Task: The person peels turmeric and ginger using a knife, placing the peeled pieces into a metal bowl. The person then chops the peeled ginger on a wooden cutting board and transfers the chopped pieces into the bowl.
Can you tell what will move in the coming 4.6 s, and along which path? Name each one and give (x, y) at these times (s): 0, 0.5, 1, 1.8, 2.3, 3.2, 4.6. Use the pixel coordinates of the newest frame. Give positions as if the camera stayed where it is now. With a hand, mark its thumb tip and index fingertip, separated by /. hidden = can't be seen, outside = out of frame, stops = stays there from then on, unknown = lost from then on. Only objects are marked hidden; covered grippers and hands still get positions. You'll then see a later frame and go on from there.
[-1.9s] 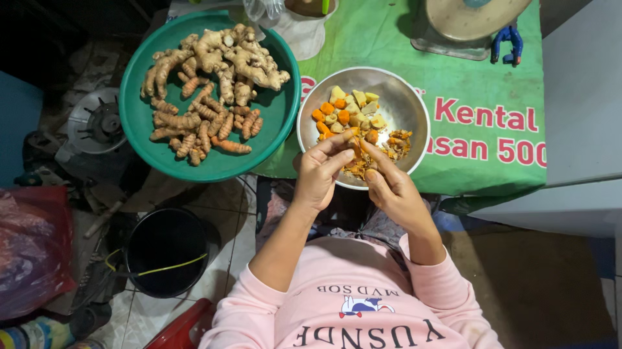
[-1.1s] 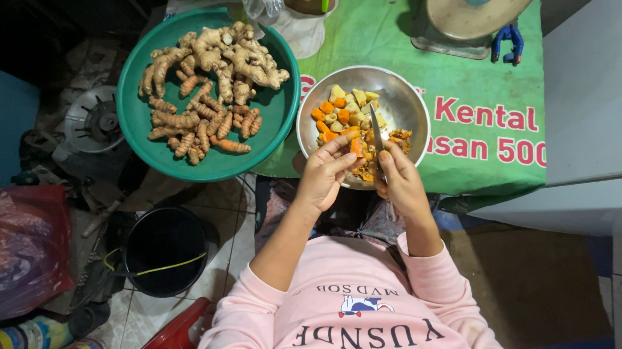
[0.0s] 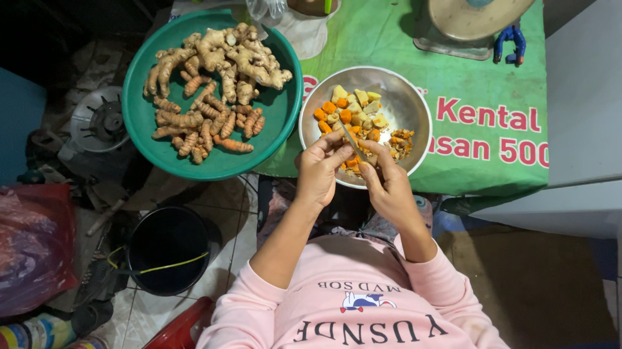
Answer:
small paring knife: (358, 152) (371, 159) (360, 160) (357, 159) (359, 160) (359, 157) (374, 153)
right hand: (362, 166)/(362, 143) (380, 160)/(369, 148) (364, 172)/(366, 143) (360, 173)/(357, 148) (361, 173)/(360, 144) (360, 171)/(361, 141) (377, 151)/(367, 138)

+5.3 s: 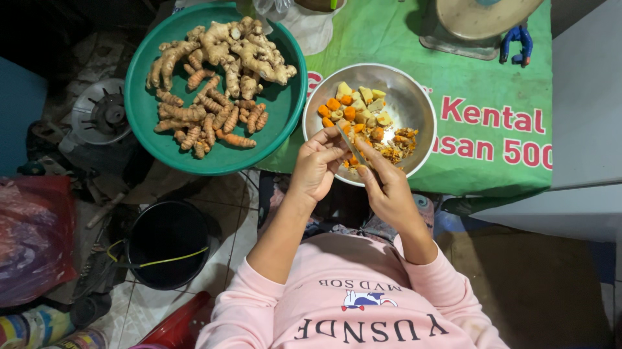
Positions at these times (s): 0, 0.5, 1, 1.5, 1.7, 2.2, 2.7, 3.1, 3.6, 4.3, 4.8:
small paring knife: (357, 154) (360, 158) (361, 152) (369, 153) (376, 150) (377, 150) (360, 157) (358, 156) (364, 155) (365, 153) (377, 156)
orange turmeric piece: (347, 142) (349, 140) (353, 143) (359, 152) (357, 147) (354, 143) (349, 138) (350, 139) (355, 146) (359, 157) (354, 146)
left hand: (341, 146)/(344, 127) (344, 148)/(347, 128) (349, 150)/(350, 134) (354, 154)/(359, 138) (344, 150)/(356, 138) (346, 149)/(351, 133) (346, 153)/(346, 133) (347, 151)/(347, 131) (352, 157)/(352, 137) (355, 159)/(358, 143) (341, 148)/(348, 133)
right hand: (360, 168)/(358, 141) (362, 171)/(360, 142) (361, 162)/(363, 141) (371, 160)/(369, 141) (384, 155)/(375, 142) (381, 149)/(370, 151) (364, 172)/(361, 141) (363, 170)/(360, 142) (364, 165)/(365, 145) (367, 163)/(369, 146) (384, 148)/(375, 139)

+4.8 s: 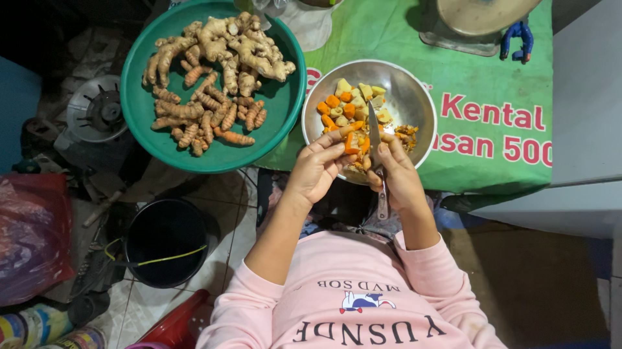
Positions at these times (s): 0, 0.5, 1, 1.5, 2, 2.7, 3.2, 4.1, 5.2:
small paring knife: (376, 153) (356, 157) (354, 158) (354, 158) (354, 157) (354, 150) (367, 159) (358, 156) (358, 155)
right hand: (383, 146)/(374, 136) (360, 170)/(361, 140) (358, 172)/(354, 145) (359, 171)/(356, 153) (358, 167)/(355, 145) (358, 165)/(360, 140) (369, 155)/(365, 131) (359, 164)/(358, 136) (360, 160)/(357, 153)

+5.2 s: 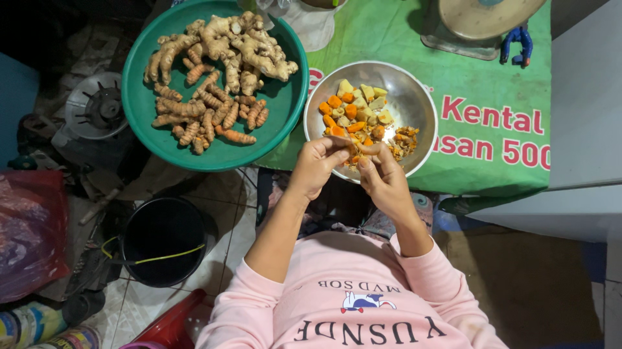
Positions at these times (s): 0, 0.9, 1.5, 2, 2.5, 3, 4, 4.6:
small paring knife: (361, 155) (383, 150) (364, 156) (360, 155) (371, 157) (363, 152) (382, 146) (360, 156)
orange turmeric piece: (353, 148) (357, 142) (351, 139) (351, 139) (360, 149) (353, 144) (347, 138) (346, 137)
left hand: (347, 153)/(351, 143) (351, 147)/(355, 131) (346, 148)/(344, 129) (347, 151)/(344, 132) (354, 157)/(356, 140) (352, 155)/(353, 138) (343, 145)/(344, 131) (342, 148)/(341, 128)
right hand: (363, 160)/(359, 153) (387, 144)/(379, 153) (369, 168)/(364, 143) (362, 169)/(361, 146) (373, 158)/(368, 139) (368, 166)/(365, 141) (380, 158)/(376, 147) (363, 169)/(365, 139)

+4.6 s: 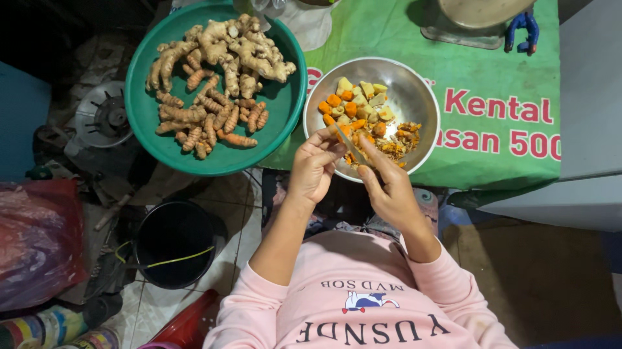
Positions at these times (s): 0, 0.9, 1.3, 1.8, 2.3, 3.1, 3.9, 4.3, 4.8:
small paring knife: (358, 155) (358, 152) (357, 152) (364, 154) (367, 158) (362, 150) (374, 151) (374, 148) (359, 153)
left hand: (340, 148)/(339, 128) (345, 151)/(341, 133) (345, 152)/(343, 133) (351, 152)/(347, 134) (351, 153)/(348, 133) (353, 156)/(349, 134) (342, 152)/(345, 133) stops
right hand: (361, 169)/(363, 138) (360, 164)/(358, 141) (360, 168)/(359, 143) (365, 163)/(366, 139) (369, 167)/(367, 139) (365, 164)/(366, 137) (384, 151)/(373, 140) (380, 152)/(376, 143) (362, 167)/(362, 139)

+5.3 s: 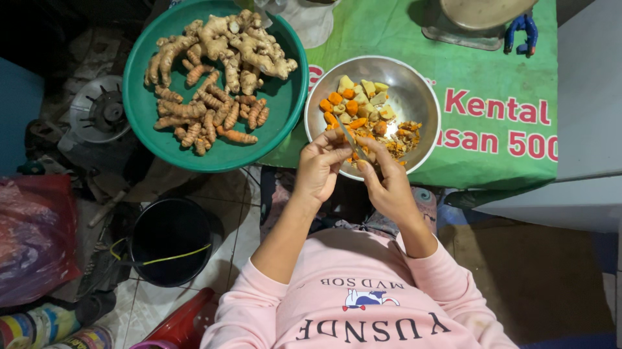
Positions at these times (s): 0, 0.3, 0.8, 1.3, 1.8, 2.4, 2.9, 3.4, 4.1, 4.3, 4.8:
small paring knife: (357, 148) (361, 152) (364, 155) (377, 152) (369, 156) (362, 151) (374, 149) (359, 147) (380, 158) (367, 157) (362, 150)
right hand: (361, 163)/(360, 139) (362, 162)/(360, 142) (364, 164)/(365, 141) (384, 152)/(375, 136) (368, 165)/(369, 135) (362, 166)/(364, 135) (379, 154)/(369, 134) (361, 163)/(364, 136) (379, 151)/(381, 136) (368, 166)/(367, 136) (366, 161)/(366, 136)

